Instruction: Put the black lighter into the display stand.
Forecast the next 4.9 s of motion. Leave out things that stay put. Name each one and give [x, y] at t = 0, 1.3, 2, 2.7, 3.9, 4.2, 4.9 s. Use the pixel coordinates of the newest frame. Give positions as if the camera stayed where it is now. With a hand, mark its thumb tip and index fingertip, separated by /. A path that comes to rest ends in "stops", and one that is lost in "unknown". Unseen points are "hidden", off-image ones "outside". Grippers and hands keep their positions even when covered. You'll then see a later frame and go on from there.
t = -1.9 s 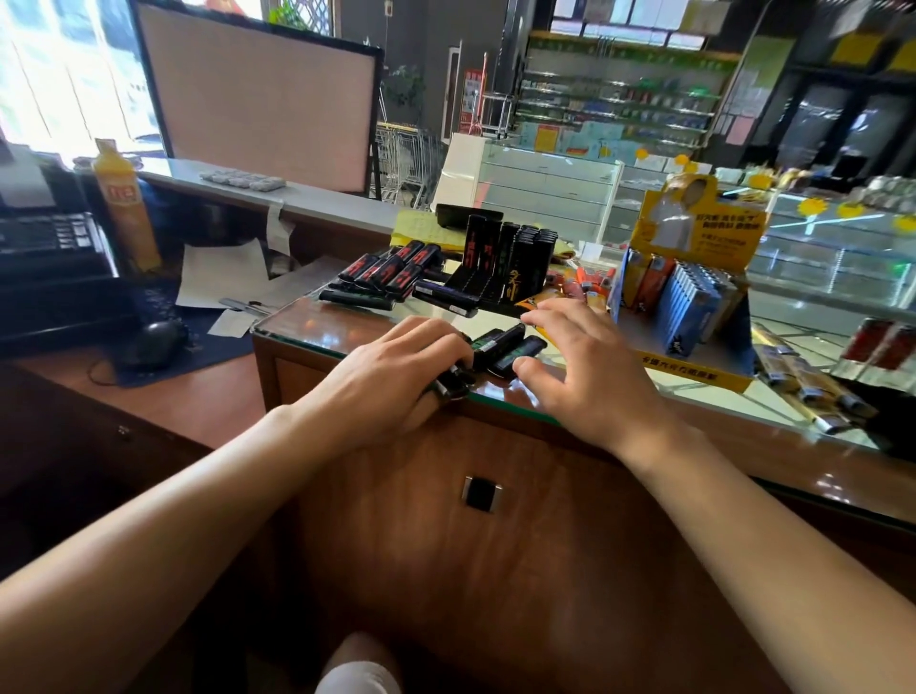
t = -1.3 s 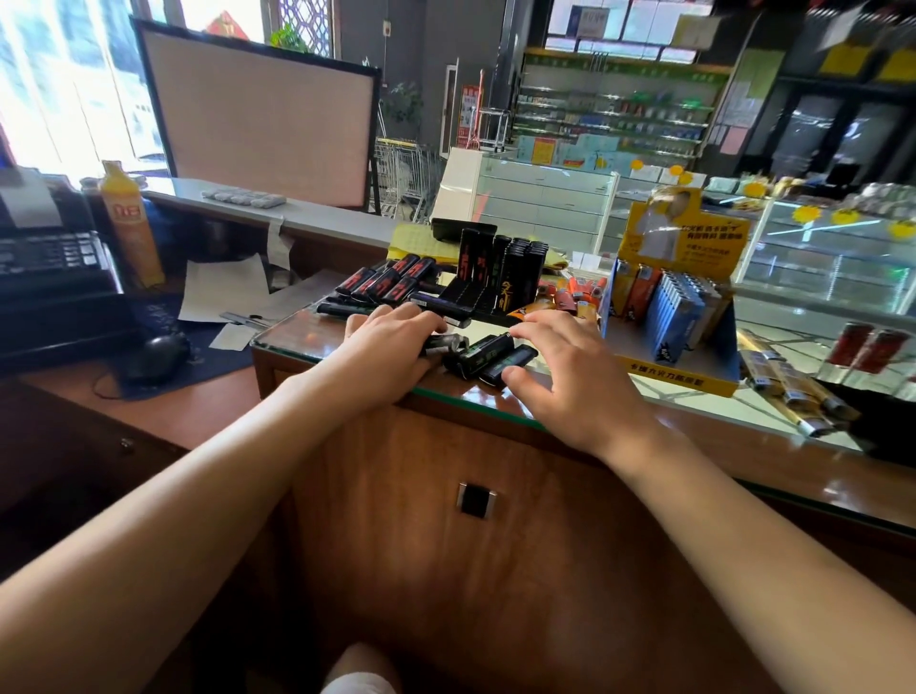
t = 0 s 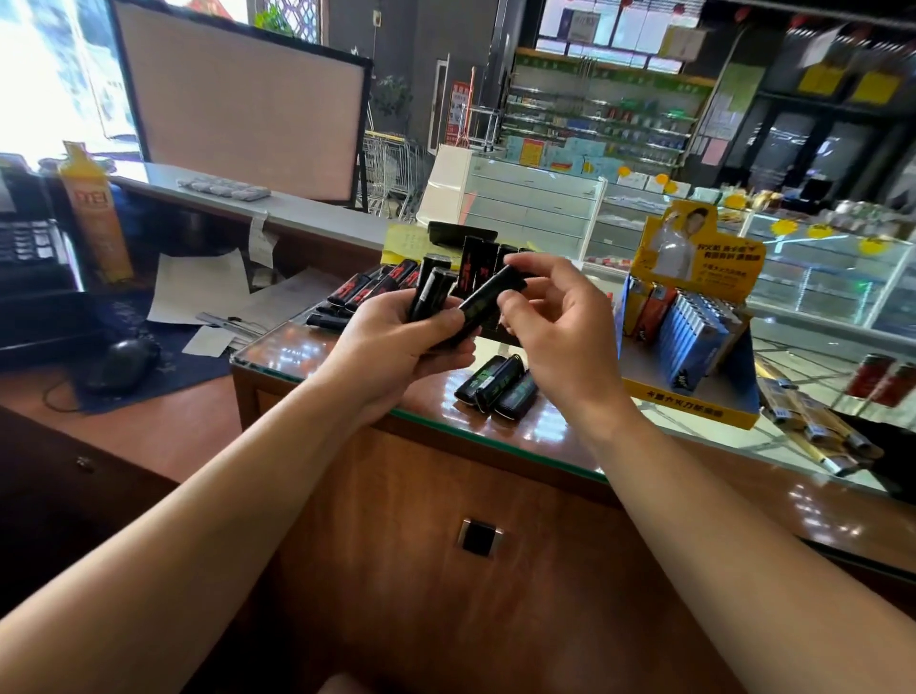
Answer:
black lighter with green print: [484, 302] [499, 257] [509, 272] hidden hidden hidden hidden
black lighter with green print: [441, 293] hidden [447, 214] [461, 223] [463, 272] [474, 280] [497, 249]
black lighter with green print: [426, 289] [434, 211] [430, 210] [440, 221] [446, 224] [458, 239] [437, 222]
left hand: [460, 317]/[466, 313] [444, 218]/[442, 225] [445, 227]/[445, 233] [457, 229]/[459, 238] [472, 237]/[475, 242] [481, 251]/[487, 259] [433, 230]/[437, 230]
right hand: [504, 290]/[504, 260] [512, 237]/[511, 225] [503, 265]/[504, 252] [490, 273]/[507, 243] [486, 251]/[484, 236] [491, 258]/[482, 227] [509, 238]/[506, 227]

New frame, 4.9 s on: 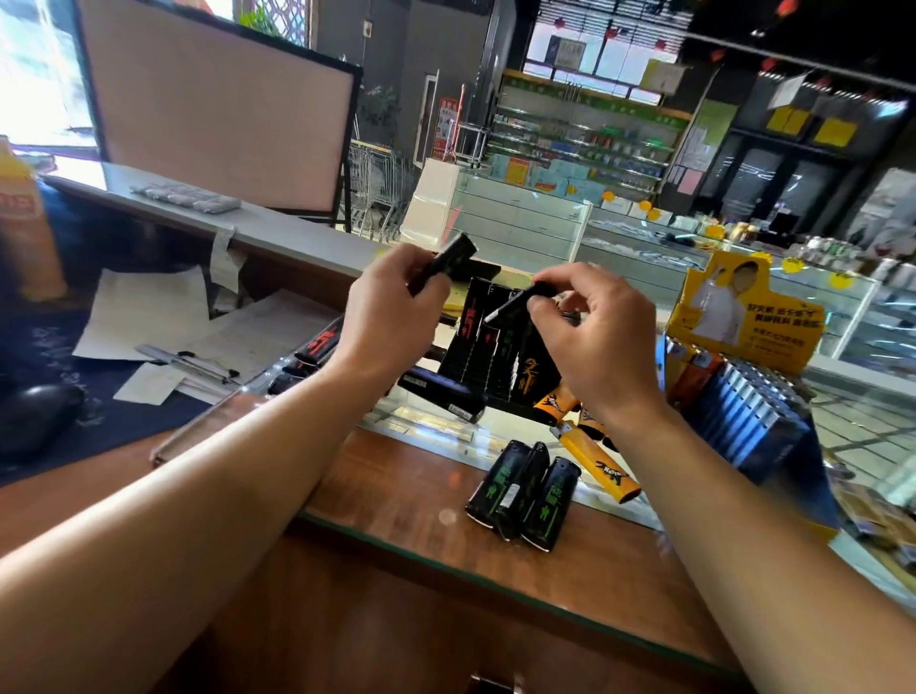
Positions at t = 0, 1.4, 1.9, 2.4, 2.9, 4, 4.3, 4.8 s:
black lighter with green print: [442, 265] [463, 283] [494, 306] [511, 286] [522, 286] hidden hidden hidden
left hand: [437, 275]/[442, 274] [466, 316]/[471, 287] [483, 321]/[496, 298] [485, 292]/[484, 270] [491, 309]/[498, 293] [478, 358]/[473, 278] [475, 349]/[470, 281] [586, 482]/[514, 431]
right hand: [534, 291]/[529, 277] [515, 330]/[525, 289] [529, 305]/[521, 286] [538, 292]/[540, 262] [563, 277]/[560, 259] [510, 336]/[523, 302] [522, 339]/[528, 295] [598, 473]/[594, 408]

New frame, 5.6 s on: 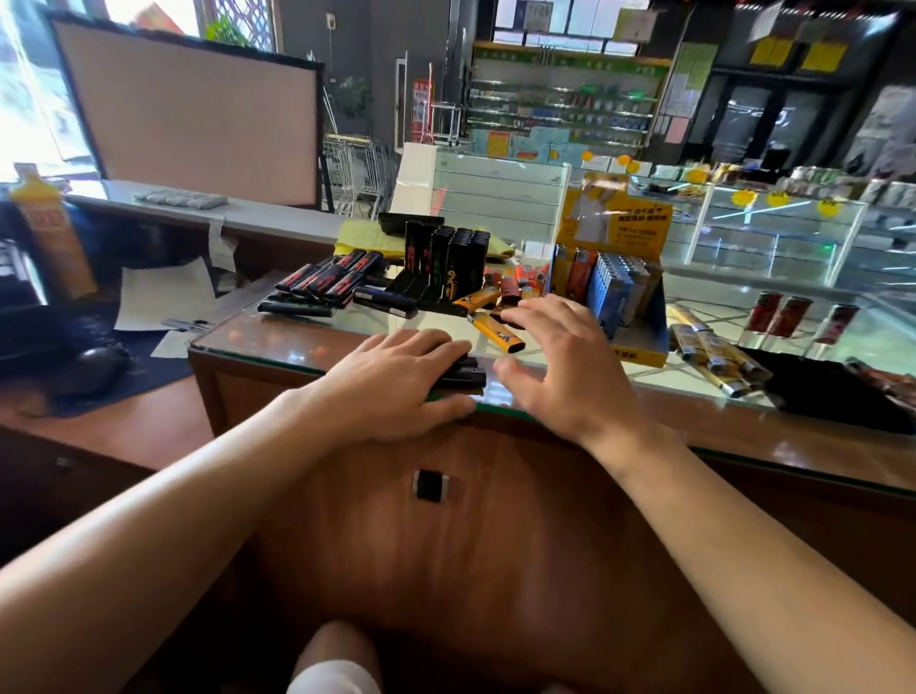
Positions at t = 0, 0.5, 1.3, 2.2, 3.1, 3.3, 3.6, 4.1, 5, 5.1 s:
black lighter with green print: [461, 379] [455, 348] [444, 291] [425, 244] [446, 250] hidden hidden hidden hidden hidden
black lighter with green print: [462, 363] [417, 334] [391, 284] [360, 247] [372, 207] [369, 209] [390, 221] [409, 221] [425, 255] [428, 260]
black lighter with green print: [405, 333] [400, 330] [374, 283] [352, 247] [371, 210] [366, 212] [376, 223] [373, 224] stops
left hand: [476, 402]/[471, 337] [395, 347]/[407, 324] [405, 304]/[409, 299] [368, 271]/[377, 268] [372, 234]/[385, 222] [373, 231]/[374, 218] [388, 240]/[389, 240] [385, 238]/[391, 221] [363, 234]/[367, 230] [370, 235]/[372, 234]
right hand: [499, 357]/[506, 309] [484, 366]/[483, 328] [470, 268]/[459, 246] [439, 231]/[438, 209] [435, 251]/[441, 237] [432, 259]/[439, 236] [427, 245]/[433, 217] [430, 221]/[431, 203] [439, 241]/[435, 226] [438, 246]/[437, 230]

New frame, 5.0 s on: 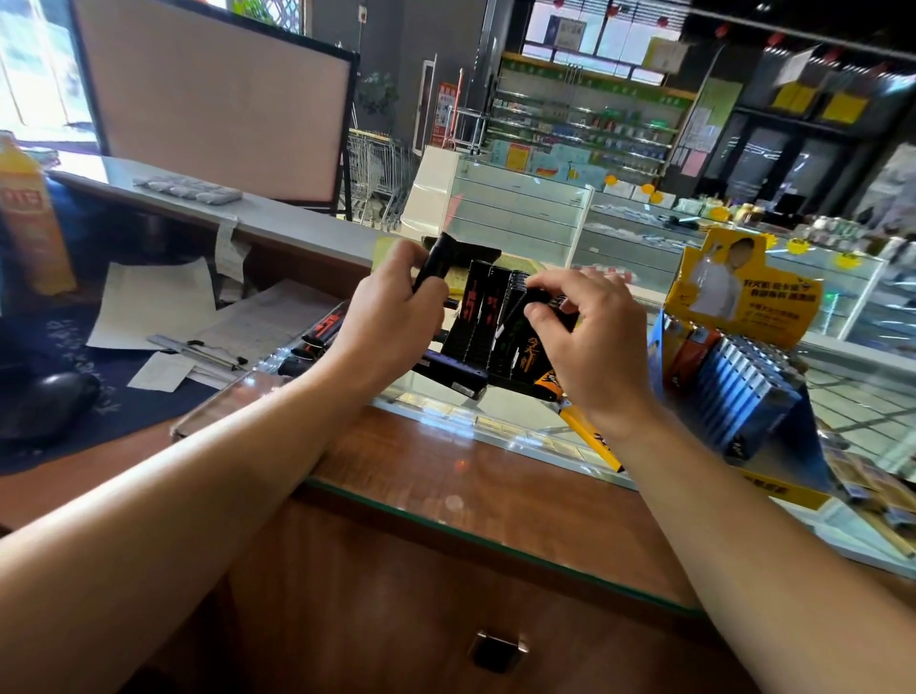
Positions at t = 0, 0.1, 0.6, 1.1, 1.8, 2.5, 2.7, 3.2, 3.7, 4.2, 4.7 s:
black lighter with green print: [434, 263] [437, 272] [454, 288] [484, 303] [506, 278] [546, 304] [533, 320] [536, 322] hidden hidden hidden
bunch of black lighters with red print: [318, 339] [318, 339] [318, 339] [318, 339] [318, 339] [318, 339] [318, 339] [318, 339] [318, 339] [318, 339] [376, 352]
left hand: [432, 283]/[439, 278] [442, 286]/[447, 286] [454, 299]/[464, 280] [475, 321]/[493, 297] [473, 285]/[475, 273] [475, 308]/[470, 275] [490, 330]/[478, 271] [488, 342]/[481, 268] [479, 339]/[477, 272] [340, 359]/[333, 288] [405, 376]/[405, 318]
right hand: [530, 301]/[527, 281] [524, 305]/[526, 285] [520, 318]/[522, 291] [516, 299]/[508, 267] [544, 275]/[541, 250] [579, 278]/[571, 256] [561, 299]/[550, 278] [532, 308]/[529, 293] [515, 339]/[521, 289] [464, 372]/[466, 315] [428, 407]/[436, 340]

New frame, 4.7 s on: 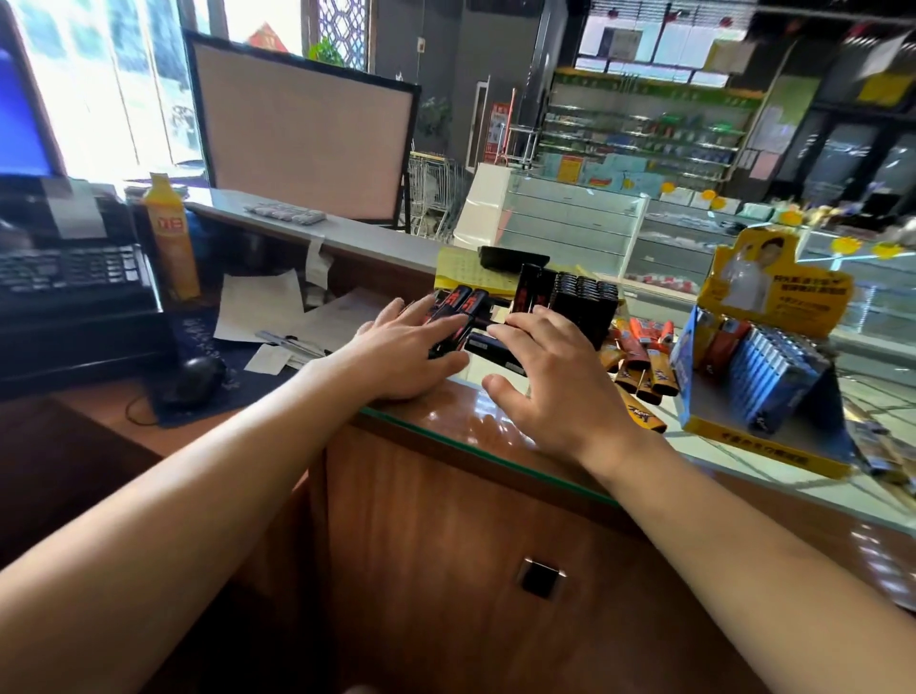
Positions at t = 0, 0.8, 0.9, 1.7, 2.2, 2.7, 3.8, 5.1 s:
bunch of black lighters with red print: [444, 338] [483, 388] [489, 383] [475, 386] [470, 430] [472, 452] [435, 319] [448, 261]
black lighter with red print: hidden hidden hidden hidden hidden hidden [518, 326] [567, 261]
dark blue lighter: [491, 349] [523, 367] stops
left hand: [468, 355]/[467, 310] [489, 413]/[499, 387] [485, 399]/[489, 393] [486, 392]/[473, 344] [480, 460]/[479, 382] [478, 440]/[494, 400] [480, 340]/[458, 334] [486, 270]/[475, 277]
right hand: [488, 372]/[493, 326] [510, 391]/[513, 343] [515, 393]/[520, 345] [513, 393]/[519, 346] [515, 405]/[521, 359] [529, 400]/[525, 368] [544, 306]/[549, 284] [595, 241]/[594, 225]

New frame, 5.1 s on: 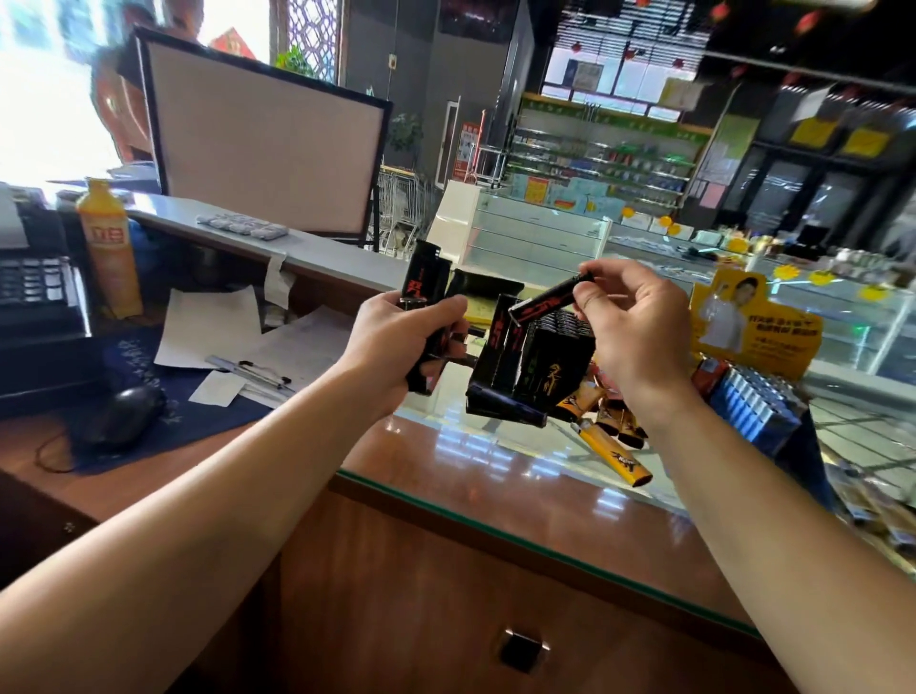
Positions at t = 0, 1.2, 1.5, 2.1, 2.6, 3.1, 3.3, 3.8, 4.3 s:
bunch of black lighters with red print: [425, 301] [436, 284] [437, 285] [446, 288] [460, 296] [465, 298] [461, 297] [452, 299] [440, 297]
black lighter with red print: [550, 299] [498, 324] [499, 329] hidden hidden hidden hidden hidden hidden
black lighter with red print: hidden hidden hidden hidden [487, 304] [511, 305] [510, 305] [511, 309] [516, 321]
left hand: [464, 306]/[452, 313] [467, 286]/[454, 291] [467, 290]/[454, 294] [478, 305]/[466, 305] [489, 311]/[481, 313] [491, 323]/[481, 316] [487, 327]/[476, 319] [477, 311]/[473, 315] [462, 305]/[456, 312]
right hand: [579, 278]/[579, 263] [512, 306]/[506, 295] [527, 308]/[507, 299] [511, 330]/[510, 299] [502, 293]/[491, 268] [534, 280]/[540, 266] [533, 286]/[537, 270] [540, 295]/[534, 276] [515, 299]/[515, 286]

